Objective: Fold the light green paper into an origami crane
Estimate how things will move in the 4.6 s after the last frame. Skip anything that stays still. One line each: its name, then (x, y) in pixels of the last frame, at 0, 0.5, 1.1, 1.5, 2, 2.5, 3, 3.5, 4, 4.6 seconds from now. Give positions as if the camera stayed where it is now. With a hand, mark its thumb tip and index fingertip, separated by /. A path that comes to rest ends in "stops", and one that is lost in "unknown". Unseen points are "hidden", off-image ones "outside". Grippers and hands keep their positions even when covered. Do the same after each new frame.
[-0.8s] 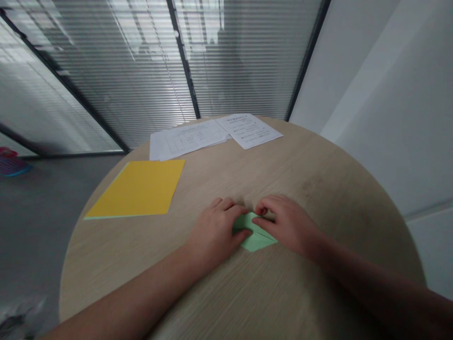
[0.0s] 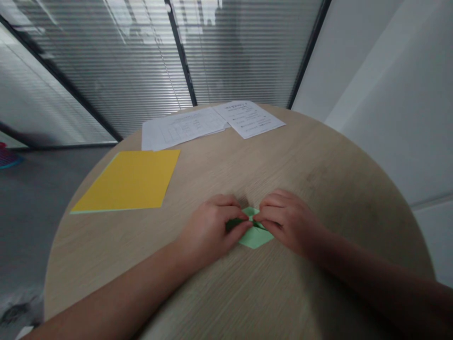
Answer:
left hand: (248, 223)/(250, 226) (252, 227)/(254, 225) (247, 227)/(253, 213) (250, 226)/(252, 225) (254, 229)/(253, 230) (252, 230)/(249, 232) (248, 232)/(245, 235) (245, 231)/(233, 230) (240, 232)/(225, 227) (238, 225)/(247, 212)
right hand: (258, 218)/(256, 224) (259, 222)/(256, 223) (256, 211)/(258, 214) (260, 218)/(258, 223) (262, 223)/(260, 230) (262, 223)/(259, 225) (269, 221)/(271, 227) (271, 237)/(271, 228) (273, 235)/(281, 232) (257, 216)/(252, 204)

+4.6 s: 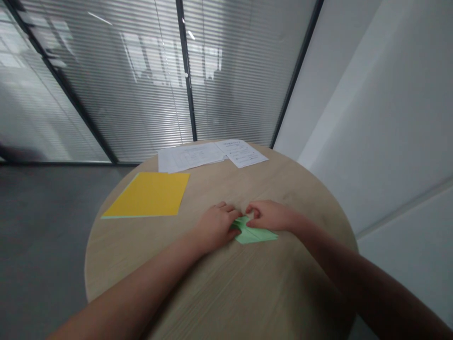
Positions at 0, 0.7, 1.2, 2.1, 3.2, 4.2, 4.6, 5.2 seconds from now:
light green origami paper: (246, 230) (243, 230) (243, 208) (238, 211) (240, 211) (233, 198) (233, 196) (238, 209)
left hand: (237, 230)/(243, 220) (233, 226)/(237, 205) (227, 196)/(218, 179) (238, 210)/(236, 217) (241, 211)/(238, 214) (237, 210)/(238, 203) (235, 202)/(237, 204) (232, 201)/(233, 211)
right hand: (250, 224)/(246, 216) (246, 227)/(245, 224) (245, 207)/(248, 187) (237, 215)/(237, 198) unknown

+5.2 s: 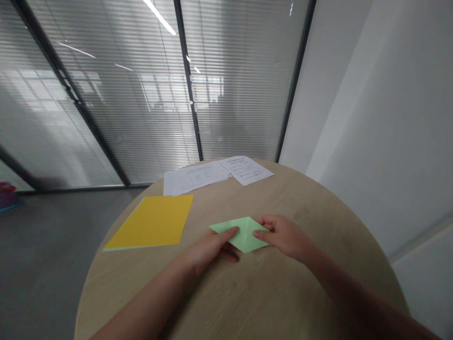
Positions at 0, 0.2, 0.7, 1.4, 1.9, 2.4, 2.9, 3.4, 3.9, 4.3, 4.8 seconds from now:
light green origami paper: (246, 233) (247, 243) (250, 252) (248, 255) (247, 256) (249, 256) (253, 260) (254, 262) stops
left hand: (238, 225)/(240, 236) (224, 213)/(227, 212) (241, 246)/(246, 241) (241, 243)/(244, 239) (237, 253)/(241, 247) (233, 248)/(238, 252) (243, 256)/(248, 255) (243, 258)/(250, 254) (244, 258)/(250, 260) (246, 258)/(249, 263) (247, 259)/(246, 267)
right hand: (252, 235)/(250, 232) (254, 245)/(253, 243) (253, 245)/(249, 240) (248, 242)/(253, 245) (247, 248)/(247, 247) (255, 246)/(253, 249) (257, 250)/(251, 255) (259, 251)/(254, 253) (259, 254)/(258, 259) stops

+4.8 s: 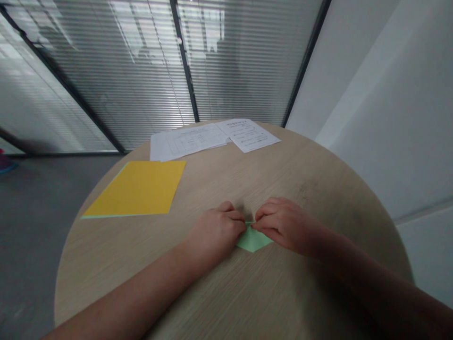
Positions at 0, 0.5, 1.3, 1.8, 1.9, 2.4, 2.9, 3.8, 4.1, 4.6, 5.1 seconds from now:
light green origami paper: (251, 236) (251, 235) (251, 235) (251, 234) (250, 235) (254, 227) (251, 229) (252, 222) (249, 225) stops
left hand: (242, 231)/(240, 238) (242, 230)/(240, 237) (237, 232)/(235, 239) (230, 230)/(222, 237) (227, 229)/(218, 235) (241, 234)/(252, 233) (245, 243)/(247, 239) (249, 228)/(252, 234) (240, 230)/(246, 233) (241, 232)/(249, 232) (244, 235)/(245, 243)
right hand: (257, 228)/(256, 233) (257, 229)/(253, 228) (264, 228)/(266, 232) (267, 231)/(270, 236) (266, 231)/(271, 235) (263, 226)/(261, 223) (258, 239)/(258, 238) (255, 230)/(259, 233) (253, 226)/(259, 232) (257, 227)/(263, 232) (257, 226)/(265, 233)

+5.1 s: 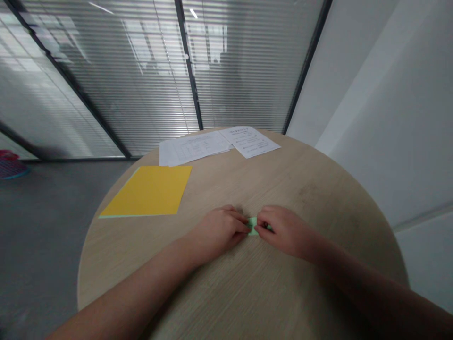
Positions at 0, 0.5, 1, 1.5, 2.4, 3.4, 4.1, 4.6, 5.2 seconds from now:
left hand: (246, 234)/(247, 242) (248, 234)/(243, 242) (248, 234)/(242, 243) (248, 234)/(243, 241) (250, 235)/(251, 240) (251, 232)/(247, 235) (243, 235)/(250, 235) (233, 236)/(249, 238) (238, 238)/(248, 229)
right hand: (259, 227)/(266, 233) (259, 227)/(268, 232) (259, 226)/(268, 231) (266, 229)/(273, 228) (262, 229)/(272, 233) (261, 230)/(271, 233) (261, 230)/(270, 233) (262, 230)/(271, 233) (260, 230)/(255, 226)

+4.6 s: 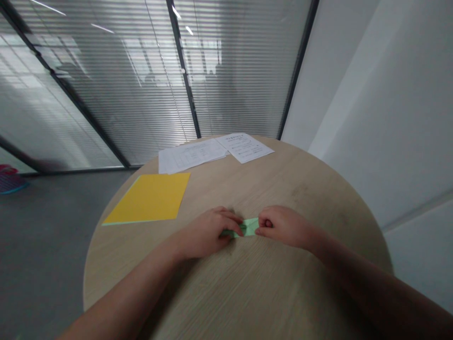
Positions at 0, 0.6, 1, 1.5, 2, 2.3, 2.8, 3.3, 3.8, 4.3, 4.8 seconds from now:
light green origami paper: (249, 227) (246, 228) (247, 225) (247, 219) (246, 193) (237, 192) (239, 201) (243, 200) (243, 203) (245, 199) (247, 196)
left hand: (230, 237)/(245, 238) (235, 239)/(244, 230) (233, 236)/(246, 232) (226, 203)/(226, 189) (221, 181)/(222, 176) (238, 192)/(243, 204) (240, 203)/(238, 216) (238, 200)/(243, 206) (241, 201)/(245, 207) (241, 205)/(249, 204) (244, 209)/(250, 201)
right hand: (258, 231)/(266, 233) (256, 231)/(251, 227) (254, 233)/(254, 226) (253, 227)/(244, 206) (251, 194)/(249, 186) (242, 195)/(244, 193) (241, 205)/(248, 202) stops

